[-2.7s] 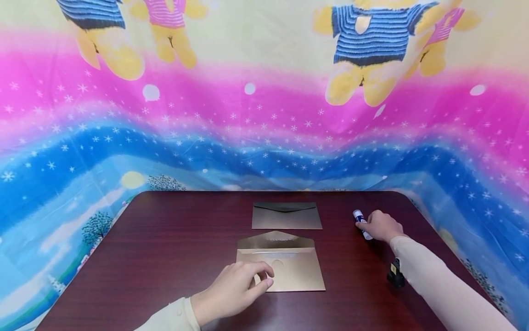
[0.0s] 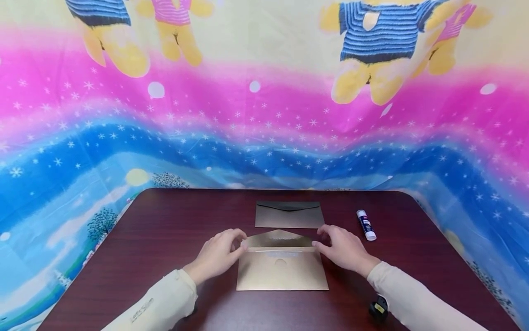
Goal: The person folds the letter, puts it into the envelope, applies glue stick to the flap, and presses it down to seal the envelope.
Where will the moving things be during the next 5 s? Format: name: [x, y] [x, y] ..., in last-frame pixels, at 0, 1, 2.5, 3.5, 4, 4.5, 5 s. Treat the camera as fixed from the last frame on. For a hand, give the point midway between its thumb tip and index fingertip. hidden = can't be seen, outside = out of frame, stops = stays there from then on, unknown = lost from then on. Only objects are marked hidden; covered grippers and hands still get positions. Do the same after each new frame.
left hand: [249, 244] [256, 249] [274, 265] [283, 273] [274, 273] [262, 273] [257, 273]
right hand: [318, 241] [309, 251] [290, 268] stops

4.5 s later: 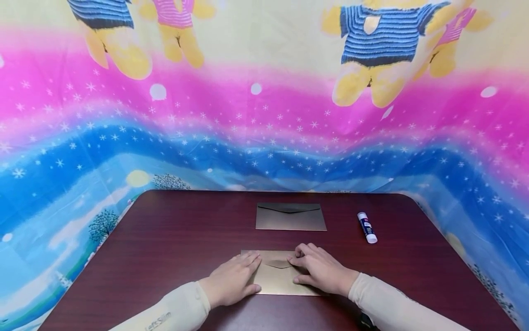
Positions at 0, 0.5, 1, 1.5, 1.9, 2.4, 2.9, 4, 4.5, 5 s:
left hand: [263, 275] [258, 275] [258, 275] [258, 275] [257, 275] [258, 274] [257, 275] [262, 275] [268, 287] [266, 302]
right hand: [292, 271] [292, 270] [267, 273] [267, 277] [281, 277] [300, 277] [314, 277] [312, 275] [307, 292] [305, 305]

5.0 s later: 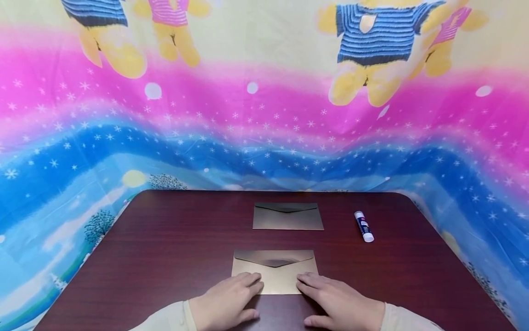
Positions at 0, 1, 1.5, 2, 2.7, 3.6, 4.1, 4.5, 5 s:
gold envelope: [274, 271] [246, 260] [227, 256] [211, 250] [210, 230] [218, 215] stops
left hand: [263, 301] [237, 293] [222, 285] [210, 272] [208, 250] [215, 233] [215, 233] [215, 232] [214, 229]
right hand: [302, 304] [270, 291] [248, 286] [232, 278] [228, 253] [233, 236] [231, 232] stops

